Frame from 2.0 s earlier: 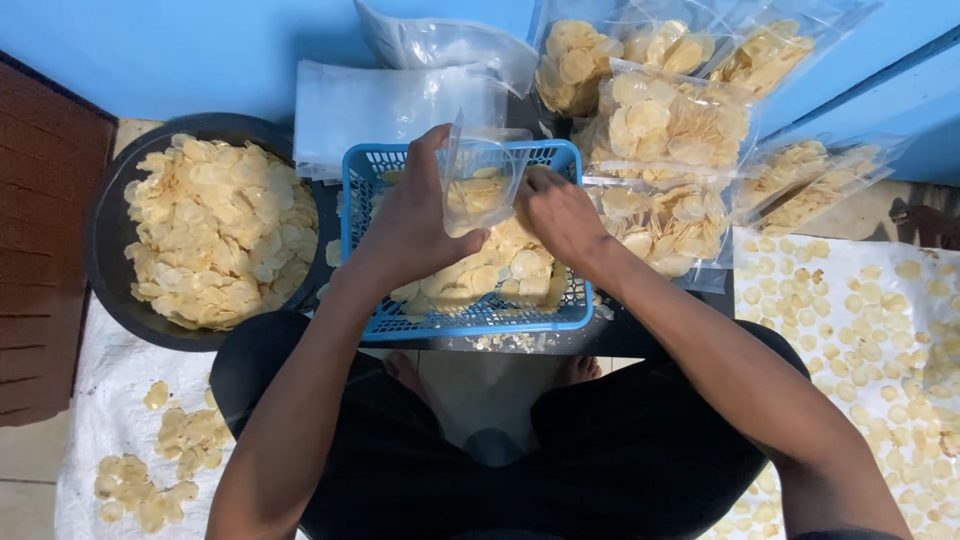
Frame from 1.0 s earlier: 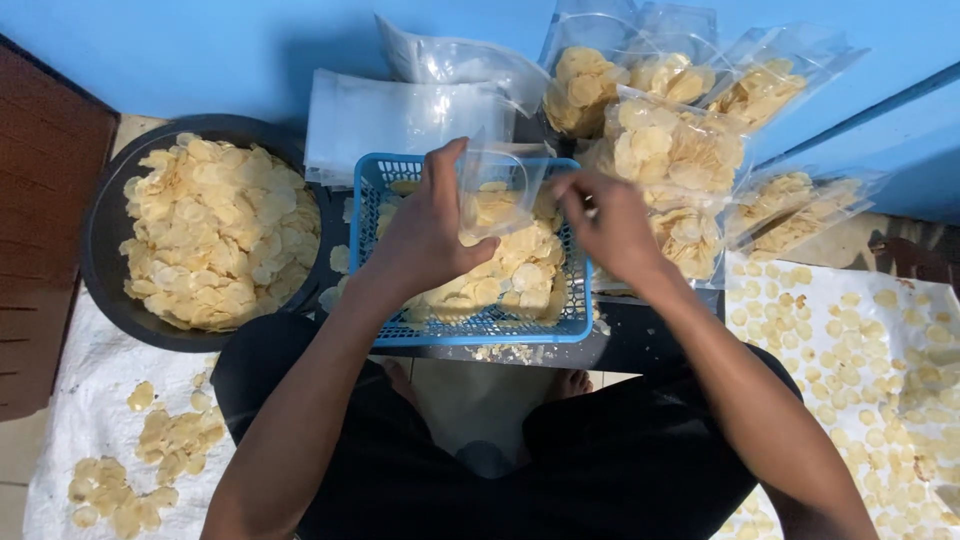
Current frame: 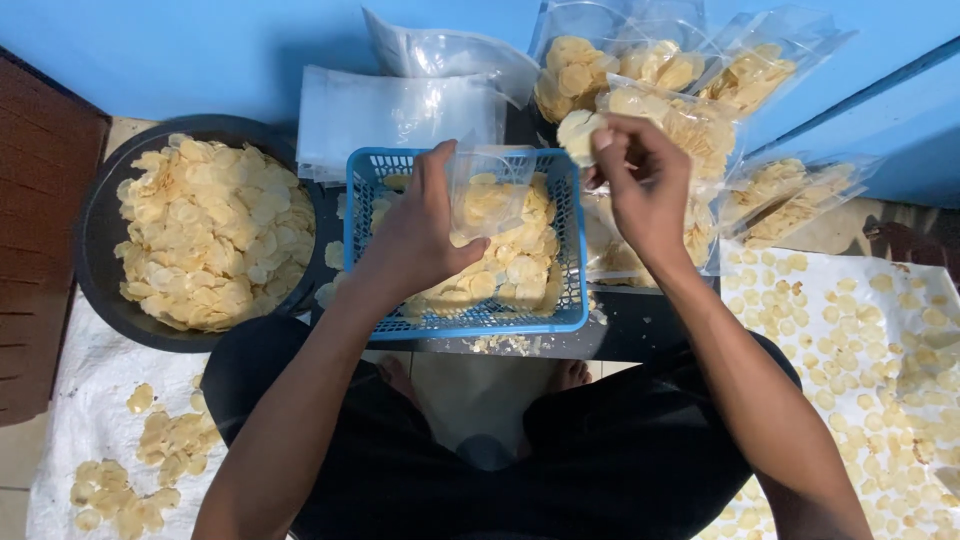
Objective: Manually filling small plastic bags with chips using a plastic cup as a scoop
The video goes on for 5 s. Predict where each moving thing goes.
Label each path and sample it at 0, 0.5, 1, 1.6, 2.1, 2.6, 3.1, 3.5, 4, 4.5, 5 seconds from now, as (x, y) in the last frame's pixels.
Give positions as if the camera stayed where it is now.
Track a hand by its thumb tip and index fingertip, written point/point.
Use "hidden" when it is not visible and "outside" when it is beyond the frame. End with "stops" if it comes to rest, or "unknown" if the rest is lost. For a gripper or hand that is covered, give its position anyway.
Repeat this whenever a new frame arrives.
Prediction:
small clear plastic bag: (487, 192) (485, 183) (474, 174) (487, 183) (503, 193) (465, 177) (453, 172) (488, 188) (501, 195) (419, 143) (404, 141)
pale yellow chip: hidden hidden hidden (555, 180) (533, 186) hidden hidden hidden hidden hidden hidden
small bunch of chips: hidden hidden hidden hidden hidden hidden hidden (567, 168) (539, 168) hidden hidden
left hand: (484, 245)/(459, 146) (489, 235)/(458, 135) (487, 225)/(445, 124) (490, 232)/(456, 131) (499, 239)/(475, 139) (479, 214)/(441, 130) (481, 216)/(424, 129) (491, 235)/(460, 141) (494, 236)/(475, 149) (446, 181)/(391, 111) (442, 175)/(381, 110)
right hand: (595, 141)/(590, 126) (562, 183)/(550, 174) (541, 241)/(533, 241) (555, 176)/(568, 187) (555, 167)/(544, 146) (567, 161)/(555, 166) (528, 244)/(525, 244) (555, 172)/(555, 160) (550, 178)/(530, 134) (522, 239)/(509, 197) (518, 216)/(490, 192)

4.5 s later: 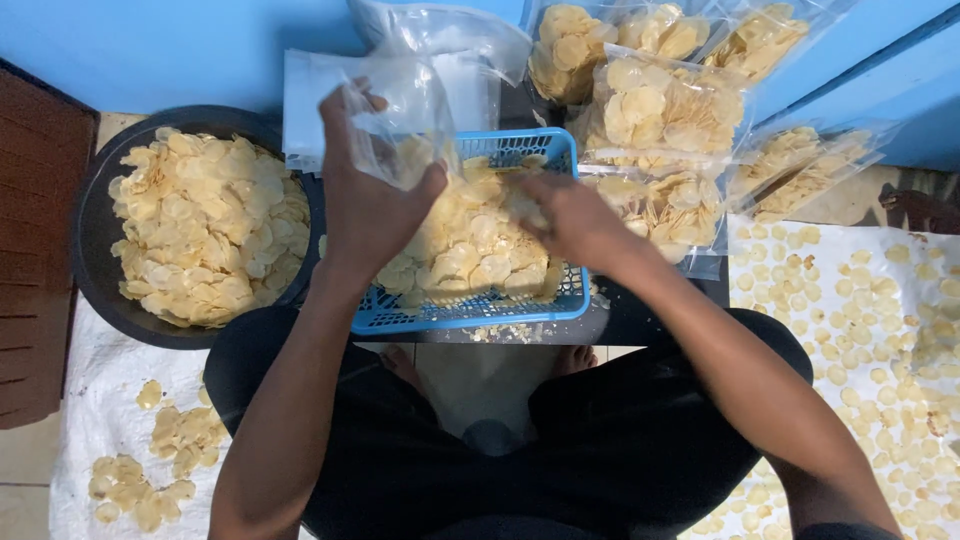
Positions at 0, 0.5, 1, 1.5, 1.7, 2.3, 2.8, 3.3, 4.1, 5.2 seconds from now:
small clear plastic bag: (402, 127) (386, 126) (404, 131) (443, 153) (443, 155) (455, 161) (459, 162) (465, 172) (440, 156) (384, 126)
left hand: (434, 166)/(370, 93) (429, 160)/(358, 93) (440, 169)/(374, 87) (459, 208)/(409, 112) (459, 210)/(407, 112) (464, 210)/(422, 111) (467, 216)/(424, 117) (473, 223)/(430, 124) (461, 196)/(418, 123) (428, 163)/(351, 87)
right hand: (519, 223)/(505, 180) (516, 199)/(486, 174) (537, 182)/(539, 178) (517, 204)/(510, 198) (531, 183)/(530, 178) (496, 199)/(489, 182) (496, 210)/(492, 180) (562, 114)/(569, 103) (570, 117)/(564, 110) (492, 238)/(487, 215)

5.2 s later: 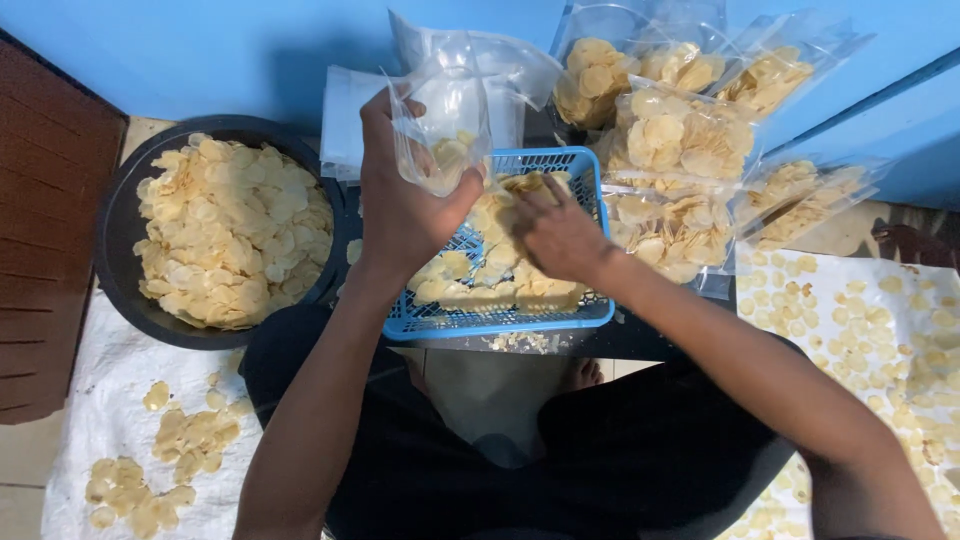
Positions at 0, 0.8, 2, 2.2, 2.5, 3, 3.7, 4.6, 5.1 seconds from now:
small clear plastic bag: (441, 135) (510, 196) (528, 204) (519, 205) (520, 205) (512, 207) (522, 203) (505, 208) (509, 208)
pale yellow chip: hidden hidden hidden hidden hidden (561, 223) (551, 177) hidden hidden
left hand: (477, 171)/(416, 99) (511, 249)/(492, 149) (517, 263)/(505, 159) (514, 263)/(499, 158) (512, 262)/(500, 159) (502, 264)/(492, 162) (513, 266)/(500, 162) (500, 262)/(484, 158) (501, 266)/(487, 164)
right hand: (515, 249)/(510, 228) (583, 208)/(572, 197) (569, 171)/(566, 145) (592, 160)/(581, 150) (553, 254)/(552, 236) (579, 211)/(574, 206) (581, 171)/(581, 144) (527, 246)/(531, 245) (576, 189)/(570, 159)

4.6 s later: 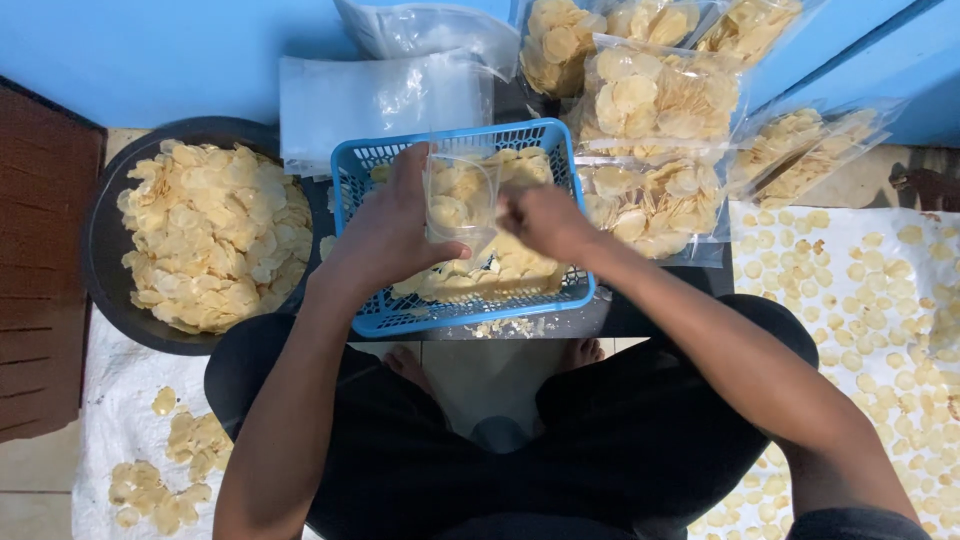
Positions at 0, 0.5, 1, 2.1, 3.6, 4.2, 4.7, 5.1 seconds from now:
small clear plastic bag: (462, 195) (466, 195) (471, 192) (443, 176) (455, 174) stops
left hand: (462, 252)/(433, 144) (464, 256)/(437, 150) (470, 254)/(444, 149) (456, 232)/(398, 125) (455, 232)/(424, 133) stops
right hand: (503, 230)/(508, 227) (538, 167)/(530, 135) (525, 157)/(497, 135) (510, 233)/(516, 214) (526, 160)/(528, 157) (531, 183)/(528, 182) (536, 165)/(520, 161) (533, 202)/(519, 184)

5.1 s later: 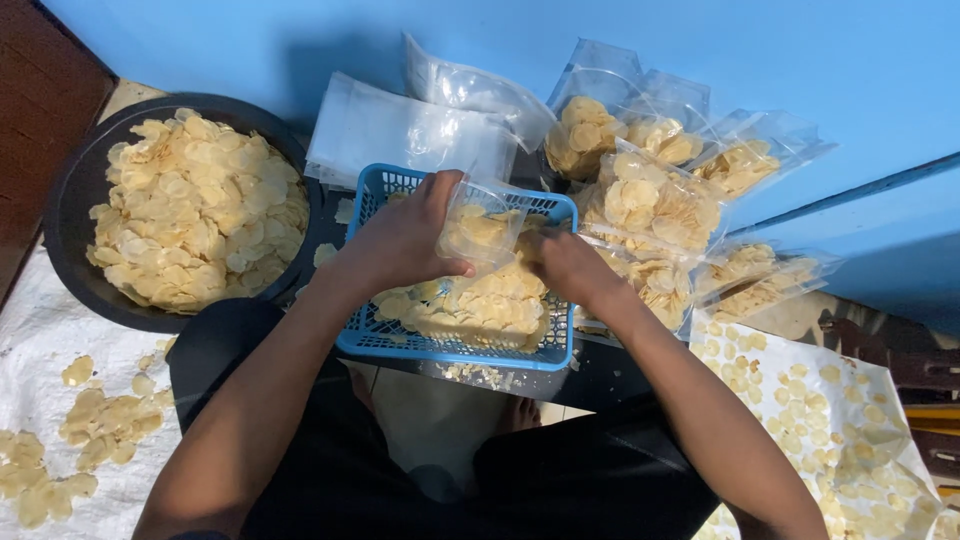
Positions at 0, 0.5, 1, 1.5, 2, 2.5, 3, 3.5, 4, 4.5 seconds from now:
small clear plastic bag: (480, 224) (486, 224) (483, 227) (479, 218) (479, 219) (476, 221) (481, 222) (487, 225) (511, 229) (523, 231)
left hand: (465, 276)/(463, 181) (468, 276)/(466, 184) (468, 274)/(463, 183) (473, 266)/(461, 173) (471, 268)/(463, 174) (472, 269)/(462, 174) (470, 276)/(464, 180) (478, 277)/(466, 182) (498, 274)/(489, 173) (512, 268)/(499, 168)
right hand: (531, 264)/(522, 244) (561, 198)/(571, 196) (581, 185)/(556, 170) (509, 271)/(510, 262) (534, 264)/(537, 267) (510, 275)/(504, 264) (566, 189)/(557, 177) (530, 220)/(525, 218) (477, 291)/(488, 284) (469, 289)/(480, 273)

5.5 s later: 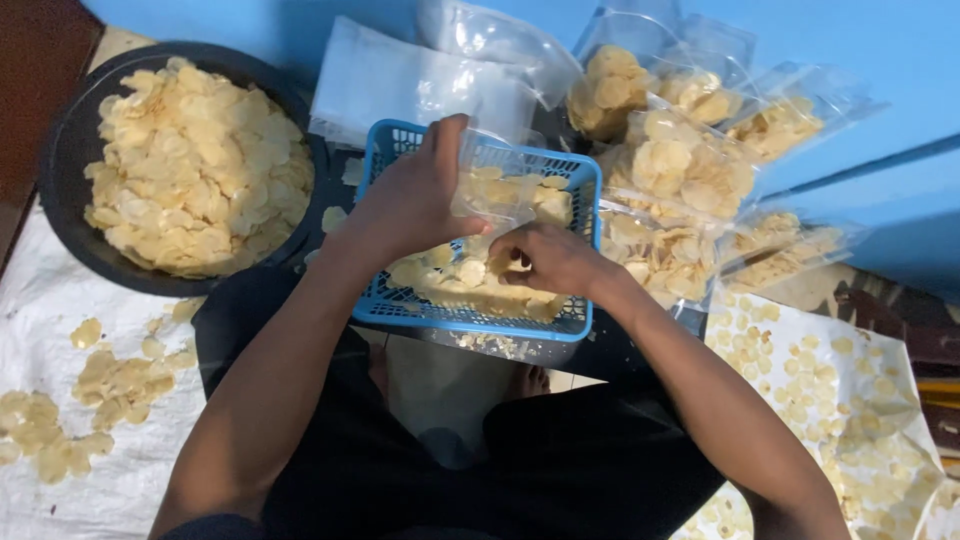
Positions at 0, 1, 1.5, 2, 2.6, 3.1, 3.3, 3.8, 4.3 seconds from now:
small clear plastic bag: (495, 180) (520, 188) (524, 194) (500, 177) stops
small bunch of chips: (499, 262) (590, 171) (592, 178) hidden hidden hidden hidden hidden hidden
pale yellow chip: hidden hidden hidden hidden hidden (552, 213) (603, 146) hidden hidden
left hand: (486, 232)/(469, 127) (498, 237)/(496, 136) (505, 244)/(503, 143) (491, 227)/(475, 128) (485, 226)/(475, 123) (487, 230)/(479, 129) stops
right hand: (502, 278)/(496, 254) (617, 172)/(615, 161) (606, 173)/(585, 154) (558, 243)/(562, 243) (542, 262)/(545, 263) (578, 218)/(573, 215) (643, 165)/(621, 157) (574, 193)/(571, 189) (533, 244)/(537, 236)

